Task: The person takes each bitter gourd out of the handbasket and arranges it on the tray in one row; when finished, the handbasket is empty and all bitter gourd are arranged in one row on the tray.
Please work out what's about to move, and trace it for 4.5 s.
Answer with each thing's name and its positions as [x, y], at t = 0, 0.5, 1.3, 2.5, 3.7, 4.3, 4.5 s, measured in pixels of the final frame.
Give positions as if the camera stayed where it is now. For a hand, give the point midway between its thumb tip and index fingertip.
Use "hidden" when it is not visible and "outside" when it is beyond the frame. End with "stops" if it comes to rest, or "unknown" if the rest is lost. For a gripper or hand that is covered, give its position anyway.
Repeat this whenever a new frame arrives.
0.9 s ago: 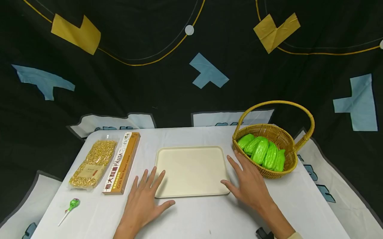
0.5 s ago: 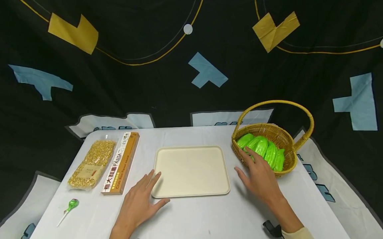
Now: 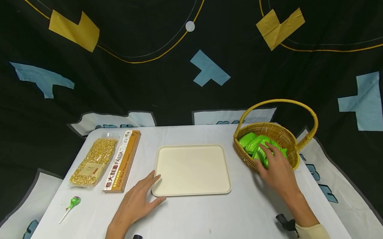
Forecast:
green bitter gourd: [275, 146] [272, 154] [272, 156] [272, 149] [231, 150] [207, 154] [200, 154]
left hand: [159, 185] [155, 186] [152, 190] stops
right hand: [252, 152] [265, 149] [266, 151] [269, 144] [226, 147] [203, 152] [197, 153]

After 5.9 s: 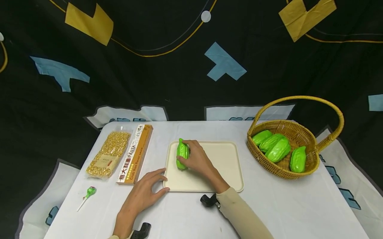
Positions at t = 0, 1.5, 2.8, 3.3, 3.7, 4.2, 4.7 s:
green bitter gourd: [183, 155] [175, 154] stops
right hand: [176, 149] [171, 148] [208, 140] [224, 139] [234, 138] [247, 137] [262, 139]

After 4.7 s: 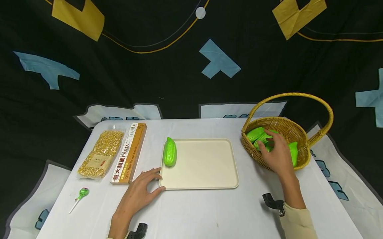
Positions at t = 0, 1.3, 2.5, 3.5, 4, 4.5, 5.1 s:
green bitter gourd: [271, 145] [284, 153] [283, 151] [282, 145] [275, 145] [263, 146] [244, 150]
right hand: [256, 136] [281, 145] [279, 145] [279, 135] [272, 135] [259, 137] [239, 140]

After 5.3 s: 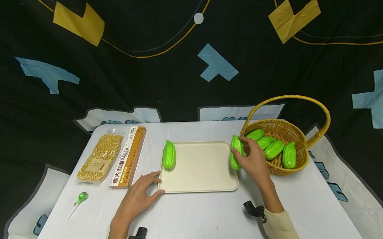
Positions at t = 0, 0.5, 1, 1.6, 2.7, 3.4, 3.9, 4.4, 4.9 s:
green bitter gourd: [236, 153] [224, 155] [213, 157] [202, 158] [184, 157] stops
right hand: [231, 143] [217, 145] [206, 147] [195, 148] [177, 147] [175, 146] [185, 142] [204, 138] [221, 136]

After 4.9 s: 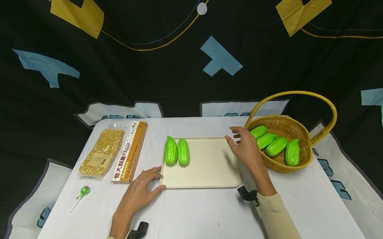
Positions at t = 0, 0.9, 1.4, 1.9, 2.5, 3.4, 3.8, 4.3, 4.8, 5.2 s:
green bitter gourd: [293, 153] [293, 153] [293, 153] [291, 150] [289, 147] [289, 145] [291, 143] [289, 139] [278, 139] [264, 141]
right hand: [223, 132] [250, 135] [264, 140] [274, 143] [279, 143] [282, 143] [285, 143] [283, 139] [273, 139] [259, 141]

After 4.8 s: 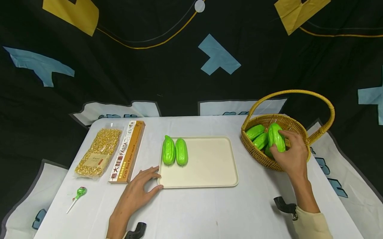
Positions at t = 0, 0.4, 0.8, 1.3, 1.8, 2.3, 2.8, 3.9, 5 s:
green bitter gourd: [276, 139] [262, 141] [247, 143] [231, 146] [219, 146] [207, 148] [197, 151] [192, 151] [192, 152]
right hand: [271, 138] [258, 140] [243, 143] [227, 145] [214, 145] [201, 148] [191, 150] [188, 149] [224, 138]

